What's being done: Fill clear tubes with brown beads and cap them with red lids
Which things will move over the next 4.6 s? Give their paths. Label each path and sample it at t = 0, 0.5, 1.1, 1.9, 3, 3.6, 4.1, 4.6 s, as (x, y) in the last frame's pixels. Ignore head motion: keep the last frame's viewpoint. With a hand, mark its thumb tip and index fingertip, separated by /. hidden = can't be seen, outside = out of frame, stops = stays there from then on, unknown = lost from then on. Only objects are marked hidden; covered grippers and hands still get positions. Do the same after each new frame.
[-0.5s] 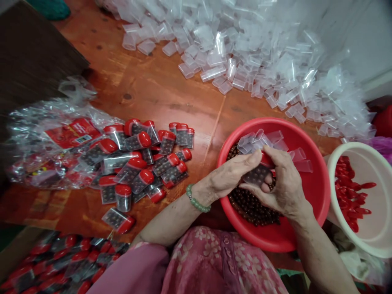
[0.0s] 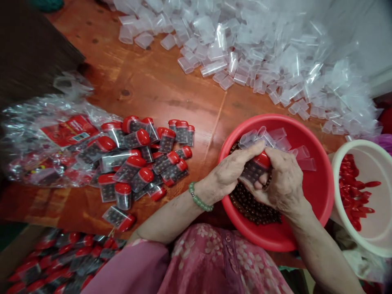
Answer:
clear tube of brown beads: (254, 171) (251, 179) (126, 146) (121, 146) stops
red lid: (262, 160) (260, 164) (192, 156) (99, 144) stops
clear tube of brown beads: hidden hidden hidden (256, 160) (261, 183) (267, 177) (266, 170) (263, 170)
clear plastic tube: hidden hidden (277, 165) (254, 158) (288, 187) (314, 177) (286, 179) (284, 179)
left hand: (263, 141)/(265, 169) (255, 152)/(263, 166) (144, 147)/(146, 128) (252, 163)/(258, 161) (272, 194)/(273, 175) (275, 186)/(272, 178) (276, 180)/(273, 174) (271, 179)/(268, 171)
right hand: (242, 175)/(261, 146) (247, 182)/(258, 156) (286, 179)/(283, 175) (261, 167)/(253, 165) (275, 198)/(268, 184) (296, 181)/(288, 162) (296, 185)/(283, 178) unknown

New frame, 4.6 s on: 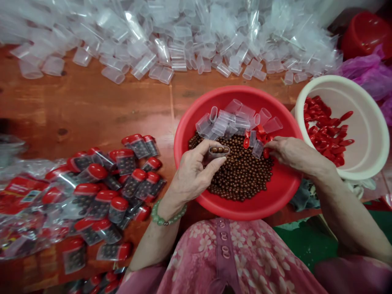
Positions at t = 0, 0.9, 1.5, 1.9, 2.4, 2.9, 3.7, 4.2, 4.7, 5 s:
clear tube of brown beads: (218, 153) (212, 149) (215, 152) (216, 152) (217, 168) (229, 161) (223, 158) (220, 157) (225, 155) (232, 158)
red lid: hidden hidden hidden (259, 131) (274, 150) (267, 146) (234, 158) (235, 162) (248, 149) (251, 144)
left hand: (227, 158)/(226, 151) (223, 162)/(222, 136) (221, 177)/(222, 127) (221, 171)/(224, 130) (226, 169)/(234, 153) (242, 166)/(242, 149) (241, 161)/(236, 143) (239, 166)/(227, 132) (236, 169)/(243, 151) (238, 166)/(244, 154)

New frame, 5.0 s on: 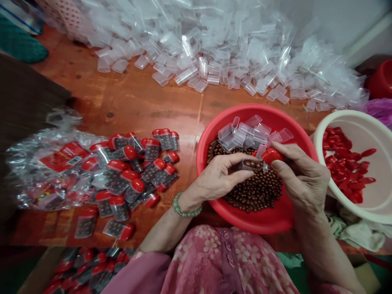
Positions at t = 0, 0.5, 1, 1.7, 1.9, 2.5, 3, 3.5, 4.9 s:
clear tube of brown beads: (250, 166) (251, 168) (247, 162) (246, 157) (247, 157) (243, 160) (241, 158) (236, 153) (242, 160)
red lid: (272, 156) (268, 157) (268, 153) (273, 148) (274, 147) (257, 148) (257, 150) (269, 153) (259, 147)
left hand: (255, 173)/(262, 165) (255, 173)/(261, 165) (256, 169)/(262, 162) (249, 179)/(256, 155) (251, 176)/(258, 155) (250, 165)/(256, 160) (249, 162)/(254, 156) (247, 158)/(249, 153) (253, 176)/(259, 161)
right hand: (271, 162)/(272, 143) (267, 164)/(272, 144) (267, 160)/(271, 142) (272, 153)/(274, 135) (273, 153)/(275, 134) (258, 154)/(254, 137) (258, 156)/(254, 139) (268, 159)/(267, 142) (259, 152)/(259, 137)

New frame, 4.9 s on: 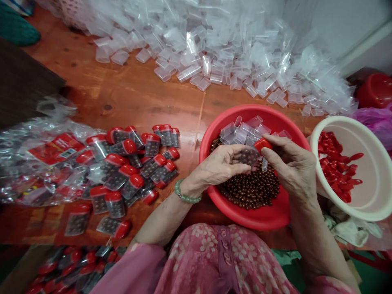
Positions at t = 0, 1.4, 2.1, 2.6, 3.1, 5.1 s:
clear tube of brown beads: (247, 157) (246, 157) (252, 162) (248, 167) (251, 168) (86, 154)
red lid: (263, 145) (253, 145) (257, 148) (249, 152) (253, 153) (90, 142)
left hand: (257, 173)/(263, 159) (254, 161)/(253, 158) (261, 179)/(263, 163) (257, 155)/(265, 158) (246, 135)/(272, 146) (146, 151)/(140, 131)
right hand: (262, 150)/(263, 136) (236, 173)/(252, 131) (240, 171)/(252, 138) (233, 173)/(242, 141) (237, 175)/(248, 142) (264, 160)/(269, 158)

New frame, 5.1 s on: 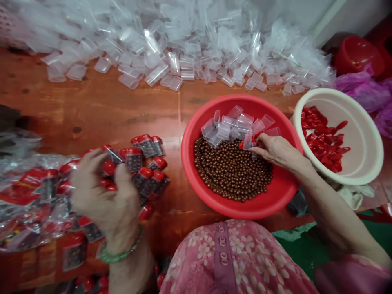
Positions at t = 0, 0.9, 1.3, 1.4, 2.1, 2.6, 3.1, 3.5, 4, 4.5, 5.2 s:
clear tube of brown beads: hidden (223, 159) (217, 160) (217, 160) (220, 165) (230, 158) (226, 158) (235, 154) (228, 149) (230, 154) (233, 166)
red lid: hidden hidden hidden hidden hidden hidden hidden hidden hidden (262, 151) (241, 151)
clear plastic tube: (254, 153) (236, 160) (227, 176) (226, 174) (234, 162) (244, 155) (281, 137) (273, 134) (265, 122) stops
left hand: (121, 169)/(106, 150) (221, 155)/(220, 153) (215, 152)/(220, 153) (216, 152)/(222, 149) (234, 171)/(235, 143) (234, 166)/(236, 144) (231, 162)/(234, 154) (239, 158)/(239, 150) (237, 156)/(235, 145) (237, 160)/(240, 152) (246, 175)/(242, 170)
right hand: (252, 149)/(257, 145) (246, 165)/(241, 169) (231, 184)/(221, 177) (229, 186)/(221, 173) (235, 176)/(221, 160) (236, 168)/(231, 154) (268, 146)/(266, 134) (277, 145)/(273, 147) (271, 147)/(269, 143) (265, 148)/(258, 136) (243, 138)/(235, 132)

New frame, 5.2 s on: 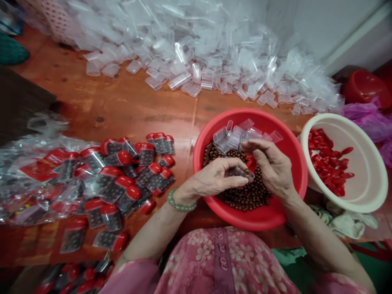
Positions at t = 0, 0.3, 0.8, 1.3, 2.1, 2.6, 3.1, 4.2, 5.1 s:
clear tube of brown beads: (243, 174) (240, 170) (241, 171) (238, 170) (240, 168) (236, 164) (236, 164) (232, 170) (191, 187)
red lid: (251, 162) (252, 160) (254, 161) (248, 168) (250, 158) (261, 163) (244, 151) (237, 157) (194, 180)
left hand: (255, 184)/(250, 179) (252, 179)/(248, 175) (248, 179)/(248, 177) (247, 179)/(247, 176) (248, 175)/(248, 174) (245, 170)/(246, 167) (245, 171)/(246, 168) (223, 134)/(254, 169) (199, 167)/(219, 160)
right hand: (255, 149)/(247, 143) (258, 158)/(248, 147) (254, 155)/(251, 147) (248, 164)/(240, 160) (254, 162)/(252, 149) (263, 172)/(259, 157) (245, 158)/(244, 148) (226, 178)/(231, 148) (232, 182)/(223, 162)

